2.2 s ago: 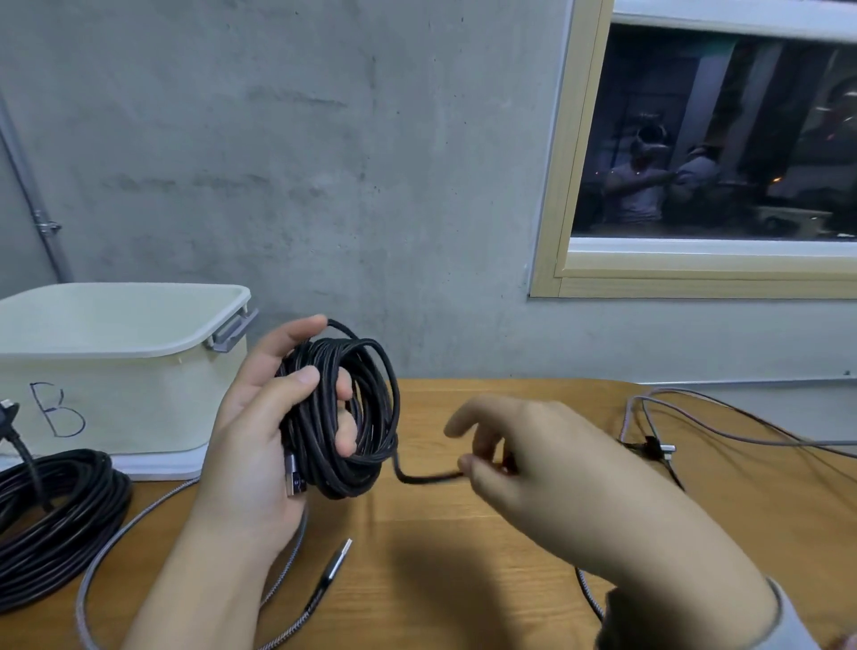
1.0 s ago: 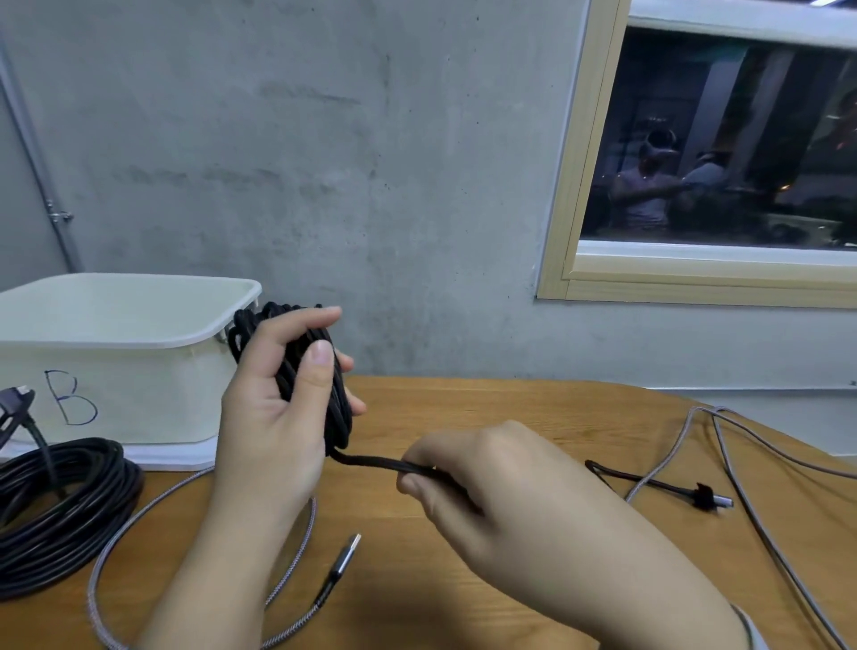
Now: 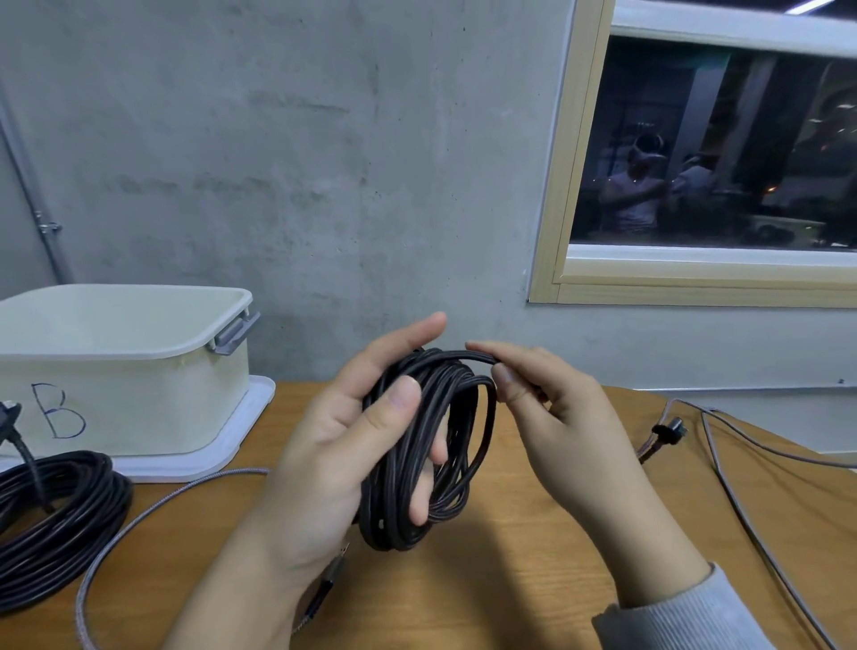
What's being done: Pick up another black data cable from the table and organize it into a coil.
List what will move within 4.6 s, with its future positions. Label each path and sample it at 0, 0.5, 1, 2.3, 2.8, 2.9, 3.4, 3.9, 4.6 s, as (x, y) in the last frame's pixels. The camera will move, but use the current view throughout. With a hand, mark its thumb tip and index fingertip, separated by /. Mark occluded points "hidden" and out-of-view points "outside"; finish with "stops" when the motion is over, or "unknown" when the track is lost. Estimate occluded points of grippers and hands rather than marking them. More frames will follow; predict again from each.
black data cable: (422, 449) (389, 424) (348, 394) (254, 376) (236, 369) (231, 368) (359, 424) (335, 415) (315, 383)
gray braided data cable: (716, 465) (716, 465) (716, 465) (716, 465) (716, 465) (716, 465) (716, 465) (479, 413) (451, 460)
left hand: (421, 397)/(441, 315) (347, 382)/(352, 283) (301, 337)/(284, 291) (237, 323)/(192, 278) unknown
right hand: (488, 367)/(460, 344) (478, 392)/(440, 338) (431, 413)/(398, 359) unknown

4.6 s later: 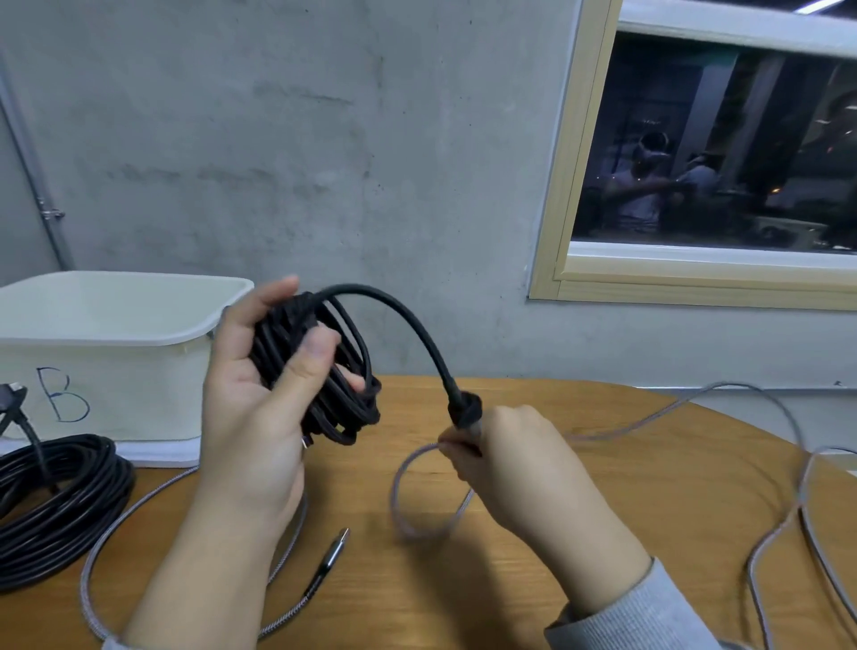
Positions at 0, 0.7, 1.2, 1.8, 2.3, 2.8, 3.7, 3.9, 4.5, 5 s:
black data cable: (319, 369) (310, 410) (371, 451) (394, 489) (387, 503) (413, 485) (430, 479) (464, 515) (437, 467) (430, 466)
gray braided data cable: (449, 449) (556, 525) stops
left hand: (348, 342)/(308, 283) (348, 390)/(331, 308) (359, 394)/(380, 305) (395, 434)/(423, 335) unknown
right hand: (438, 431)/(453, 453) (453, 382)/(449, 369) (477, 385)/(450, 358) (446, 384)/(453, 362) (397, 492)/(418, 344) (439, 416)/(416, 397) (492, 371)/(483, 365) (499, 378)/(484, 374) (449, 463)/(421, 384) (478, 379)/(489, 336)

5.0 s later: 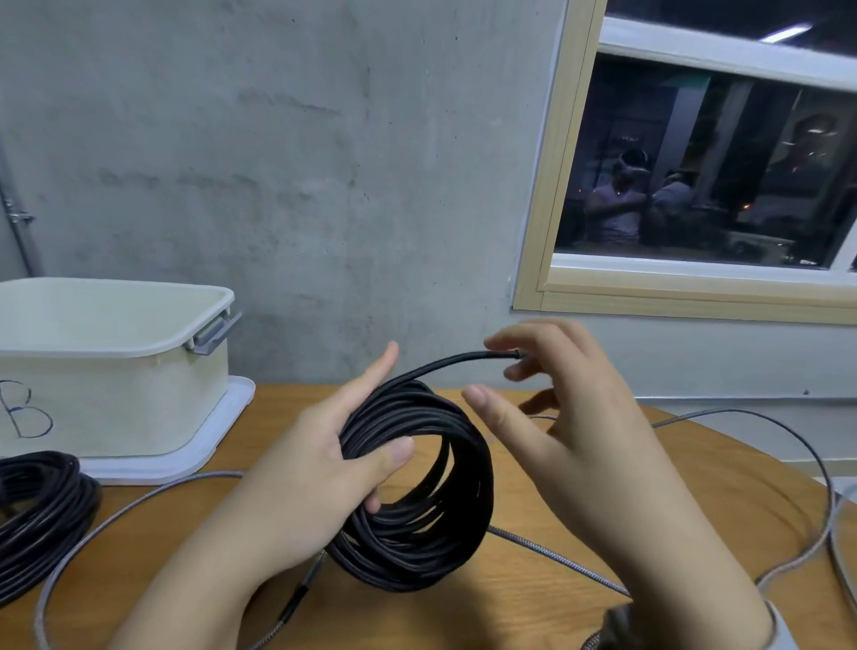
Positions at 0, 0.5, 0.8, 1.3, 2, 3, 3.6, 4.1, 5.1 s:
black data cable: (411, 485) (425, 512) (420, 496) (417, 481) (402, 493) (396, 512) (426, 536) (315, 591) outside
left hand: (424, 438)/(412, 329) (431, 475)/(429, 337) (423, 461)/(416, 327) (410, 431)/(380, 338) (390, 445)/(356, 405) (382, 486)/(378, 456) (420, 496)/(435, 470) (312, 520)/(307, 461) outside
right hand: (461, 397)/(472, 351) (416, 488)/(441, 362) (446, 452)/(408, 424) (429, 446)/(408, 406) (441, 475)/(423, 443) (415, 490)/(399, 492) (454, 405)/(437, 434) (342, 411)/(342, 469) outside

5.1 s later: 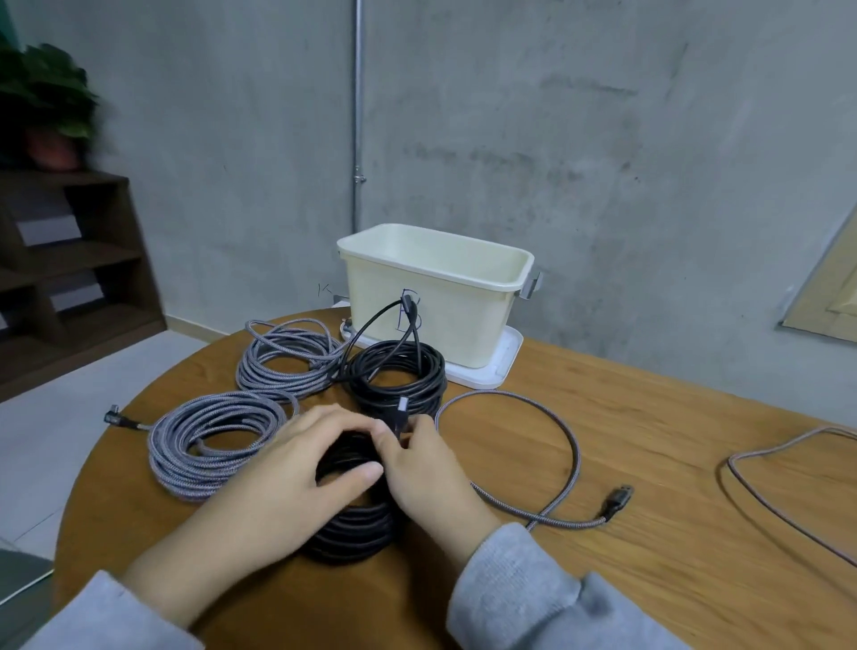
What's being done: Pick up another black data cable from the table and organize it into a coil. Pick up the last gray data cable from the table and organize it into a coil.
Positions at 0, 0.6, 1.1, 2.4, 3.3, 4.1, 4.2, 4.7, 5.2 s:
black data cable: (354, 496) (351, 457) (488, 392) stops
gray braided data cable: (556, 507) (556, 507) (556, 507) (825, 584) (810, 496) (809, 549) (820, 560) (830, 549) (757, 489)
left hand: (391, 484)/(390, 430) (386, 482)/(362, 418) (501, 497)/(514, 457) (682, 509)/(674, 510) (747, 519)/(721, 464) (799, 562)/(787, 508) (801, 567)/(796, 514) (807, 571)/(806, 515) (735, 517)/(710, 466)
right hand: (372, 417)/(389, 424) (438, 425)/(450, 402) (481, 593)/(490, 547) outside (796, 516)/(802, 494) outside outside outside outside

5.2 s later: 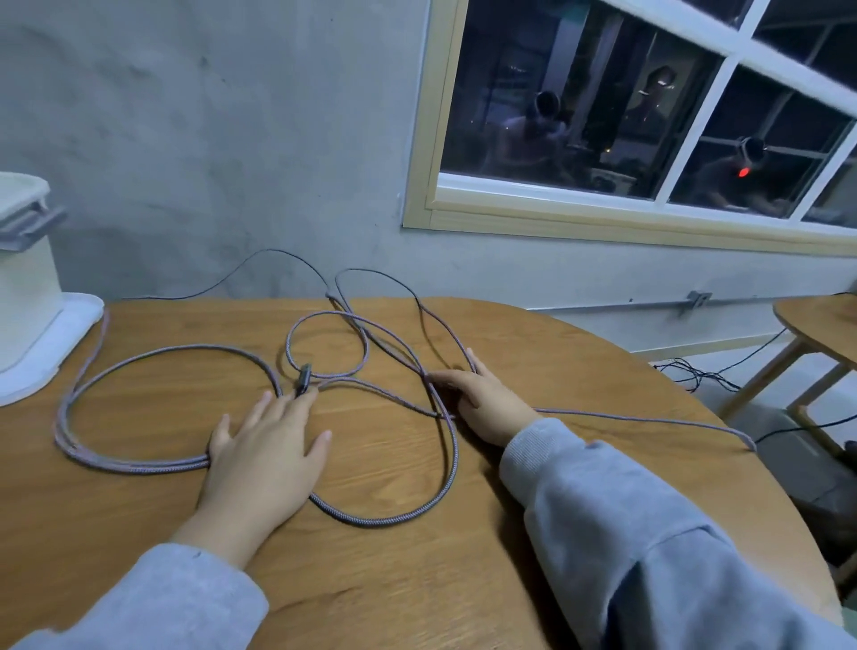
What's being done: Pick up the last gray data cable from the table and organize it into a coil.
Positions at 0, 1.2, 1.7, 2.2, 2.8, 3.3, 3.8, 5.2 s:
gray braided data cable: (348, 382) (338, 369) (265, 346) (246, 409) (318, 347) (311, 336) (279, 263) (311, 392)
left hand: (328, 418)/(312, 378) (333, 381)/(338, 344) (307, 385)/(322, 352) (318, 380)/(341, 344) (255, 347)/(200, 317) (249, 327)/(264, 364) (139, 326)/(178, 321) (307, 363)/(318, 345)
right hand: (469, 397)/(426, 370) (430, 336)/(428, 331) (392, 336)/(389, 323) (318, 395)/(307, 368) (340, 363)/(354, 386) (330, 363)/(335, 374) (374, 353)/(364, 349) (312, 367)/(313, 391)

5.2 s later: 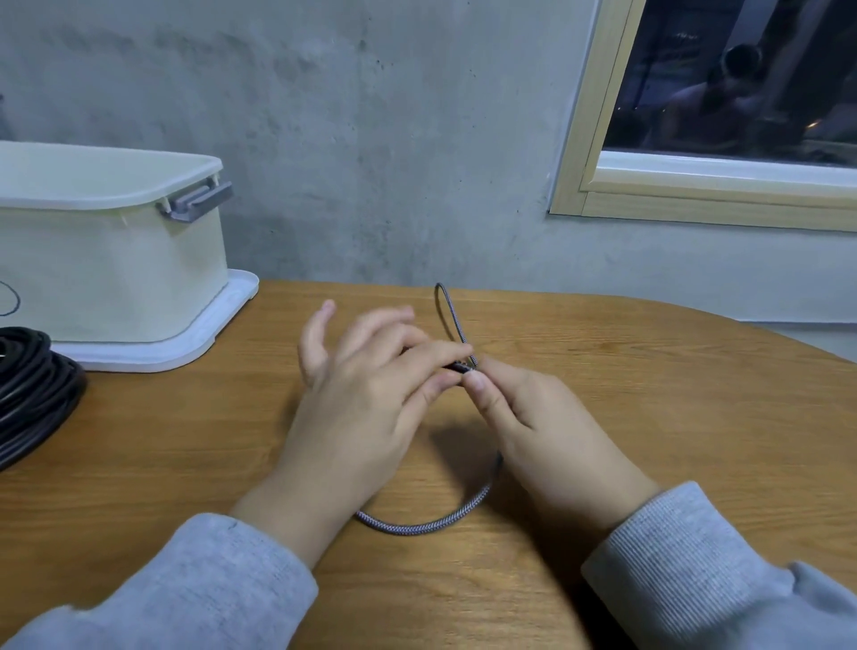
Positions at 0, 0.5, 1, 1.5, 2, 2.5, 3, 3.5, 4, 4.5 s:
gray braided data cable: (455, 402) (420, 391) (455, 353) (458, 362) (450, 362) (449, 370) (446, 390) (427, 383) (409, 379) (359, 349)
left hand: (454, 363)/(467, 341) (359, 334)/(378, 341) (380, 332)/(401, 323) (415, 374)/(424, 338) (385, 332)/(418, 335) (372, 363)/(403, 348) (427, 354)/(459, 320) (389, 336)/(416, 331) (364, 325)/(384, 363) (253, 332)/(294, 349)
right hand: (462, 370)/(455, 400) (445, 413)/(459, 410) (516, 320)/(497, 355) (522, 332)/(505, 367) (494, 337)/(486, 374) (497, 329)/(493, 359) (479, 334)/(458, 368) (462, 359)/(446, 336) (465, 349)/(462, 372) (498, 375)/(495, 380)

